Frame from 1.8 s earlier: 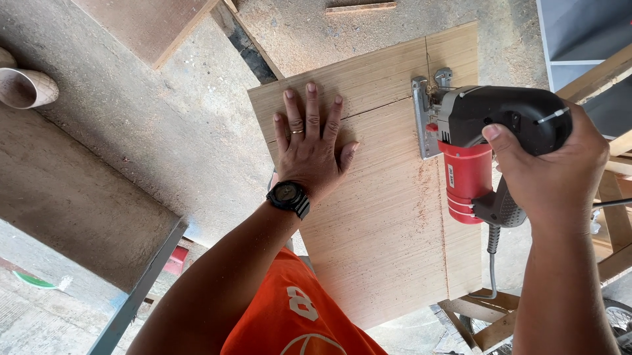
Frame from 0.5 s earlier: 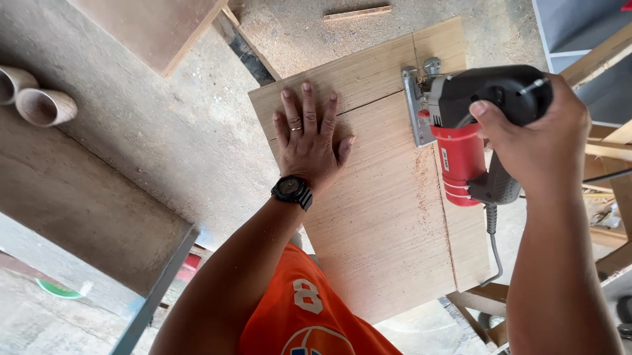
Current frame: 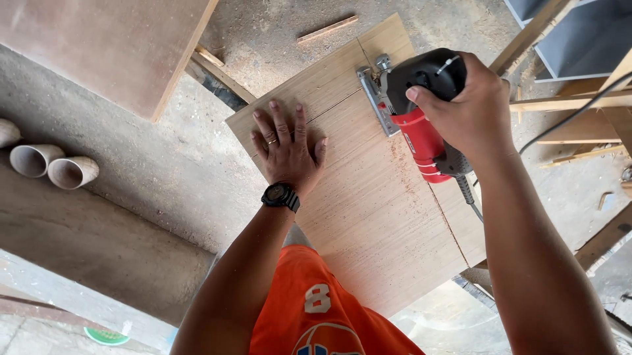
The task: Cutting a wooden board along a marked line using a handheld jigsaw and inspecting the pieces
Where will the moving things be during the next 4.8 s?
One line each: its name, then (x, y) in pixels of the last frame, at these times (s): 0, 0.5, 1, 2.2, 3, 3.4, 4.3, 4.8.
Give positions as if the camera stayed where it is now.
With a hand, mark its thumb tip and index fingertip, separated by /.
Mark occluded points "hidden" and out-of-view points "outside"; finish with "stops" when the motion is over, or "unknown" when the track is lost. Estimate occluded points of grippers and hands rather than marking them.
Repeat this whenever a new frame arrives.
red and black jigsaw: (420, 108) (483, 191) (495, 303) outside outside (483, 335) outside outside
L-shaped plywood piece: (351, 61) (359, 61) (357, 62) (379, 30) (319, 16) (231, 93) (554, 284) (568, 288)
light rectangular plywood panel: (375, 202) (361, 199) stops
left hand: (326, 139)/(298, 106) (318, 139)/(297, 107) (300, 134)/(272, 85) (290, 58)/(265, 84) (259, 116)/(244, 112) (210, 197)/(216, 189) outside/(260, 345) (367, 326)/(362, 311)
right hand: (413, 93)/(438, 82) (495, 193)/(537, 165) (506, 310)/(536, 294) outside/(519, 352) outside (465, 346)/(517, 340) outside outside

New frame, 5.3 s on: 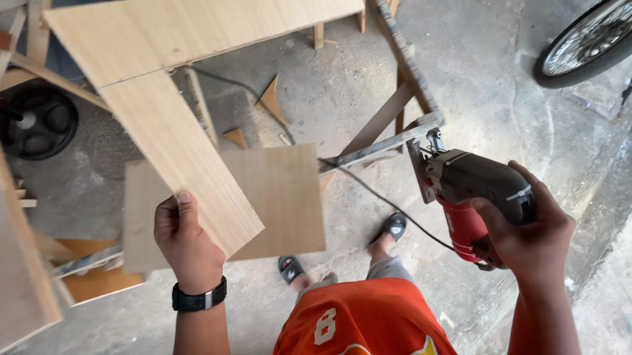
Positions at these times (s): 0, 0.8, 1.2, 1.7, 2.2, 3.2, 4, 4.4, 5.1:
red and black jigsaw: (472, 197) outside outside outside outside outside outside outside outside
L-shaped plywood piece: (128, 71) outside (464, 19) (422, 54) (386, 38) (355, 9) (367, 10) (367, 10) hidden
left hand: (182, 194)/(190, 203) (440, 31)/(450, 49) outside (446, 29)/(458, 37) (398, 18)/(410, 19) outside outside outside (482, 112)/(466, 119)
right hand: (481, 201)/(514, 166) outside outside outside outside outside outside outside outside

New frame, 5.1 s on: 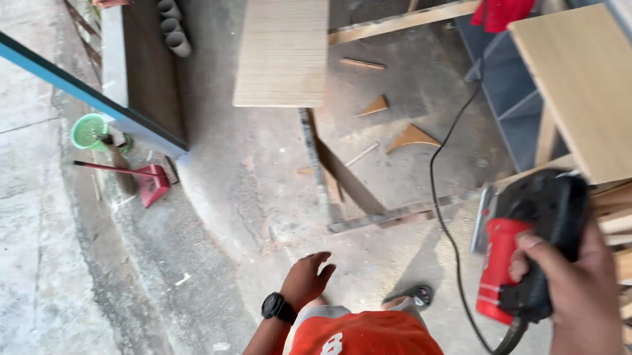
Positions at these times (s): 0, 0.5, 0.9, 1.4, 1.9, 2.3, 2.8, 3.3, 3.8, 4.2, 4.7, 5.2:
red and black jigsaw: (528, 242) (354, 122) (311, 64) outside outside outside outside outside outside stops
left hand: (331, 269)/(329, 257) (201, 262)/(200, 254) (195, 170)/(196, 166) (181, 77)/(184, 79) outside outside outside outside outside outside outside outside
right hand: (522, 239)/(548, 202) (323, 129)/(343, 60) (285, 54)/(308, 3) outside outside outside outside outside outside outside outside outside

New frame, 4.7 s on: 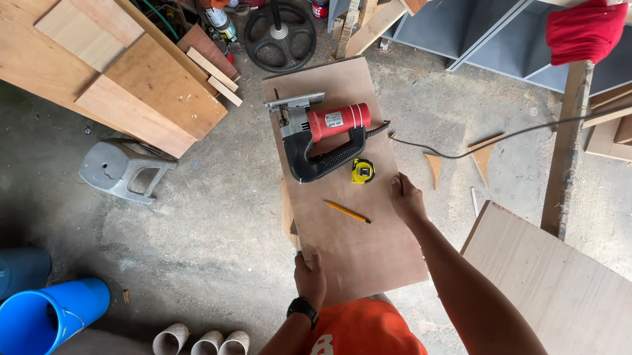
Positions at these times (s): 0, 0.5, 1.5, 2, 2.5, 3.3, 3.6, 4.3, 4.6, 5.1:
light rectangular plywood panel: (553, 286) (553, 286) (585, 308) outside (557, 262) (548, 256) (542, 255) (476, 253) (228, 309) (230, 301)
left hand: (315, 252)/(312, 252) (343, 256)/(338, 246) (500, 341)/(520, 317) outside (535, 304)/(508, 298) (488, 311)/(467, 307) (497, 313)/(474, 304) outside outside (244, 324)/(240, 318)
right hand: (396, 180)/(392, 181) (412, 246)/(410, 235) outside/(582, 353) outside outside (572, 326)/(594, 313) (583, 327)/(577, 332) (524, 328)/(500, 329) outside outside/(260, 346)

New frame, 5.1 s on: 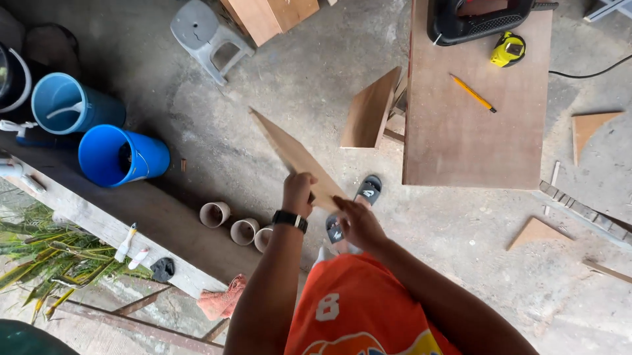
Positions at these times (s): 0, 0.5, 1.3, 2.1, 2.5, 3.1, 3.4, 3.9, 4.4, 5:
red and black jigsaw: (479, 15) (479, 15) (479, 15) (479, 15) (479, 15) (479, 15) (479, 15) outside outside (463, 8)
light rectangular plywood panel: (301, 163) (338, 139) (359, 105) (363, 106) (363, 106) (363, 106) (363, 106) (363, 106) (363, 106) hidden
left hand: (315, 181)/(308, 179) (326, 129)/(329, 131) (275, 92)/(279, 102) (285, 85)/(290, 96) (304, 69)/(308, 83) (377, 94)/(376, 103) (388, 77)/(385, 87) outside/(365, 5) outside outside
right hand: (341, 221)/(332, 199) (347, 153)/(353, 147) (366, 103)/(370, 102) (353, 104)/(358, 101) (338, 118)/(342, 112) (428, 123)/(433, 119) (436, 60)/(442, 53) outside outside outside

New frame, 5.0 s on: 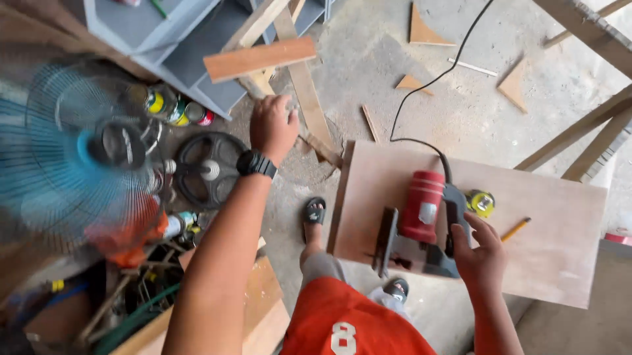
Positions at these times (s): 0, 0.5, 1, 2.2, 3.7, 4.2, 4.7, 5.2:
red and black jigsaw: (423, 225) (420, 229) (420, 231) (351, 91) (278, 68) (270, 117) (253, 133) (253, 133)
short reddish wood strip: (260, 58) (264, 65) (299, 136) (248, 227) (244, 236) (241, 212) (252, 242) (256, 245)
left hand: (292, 115)/(291, 105) (273, 80)/(264, 55) (305, 130)/(302, 139) (250, 216)/(253, 226) (247, 223)/(255, 229) (247, 200)/(253, 208) (258, 236)/(261, 241) (263, 237)/(260, 246)
right hand: (456, 233)/(464, 218) (440, 210)/(453, 197) (442, 232)/(470, 217) (362, 86)/(369, 89) (269, 76)/(278, 66) (246, 66)/(248, 76) (269, 37)/(280, 31) (282, 32)/(278, 36)

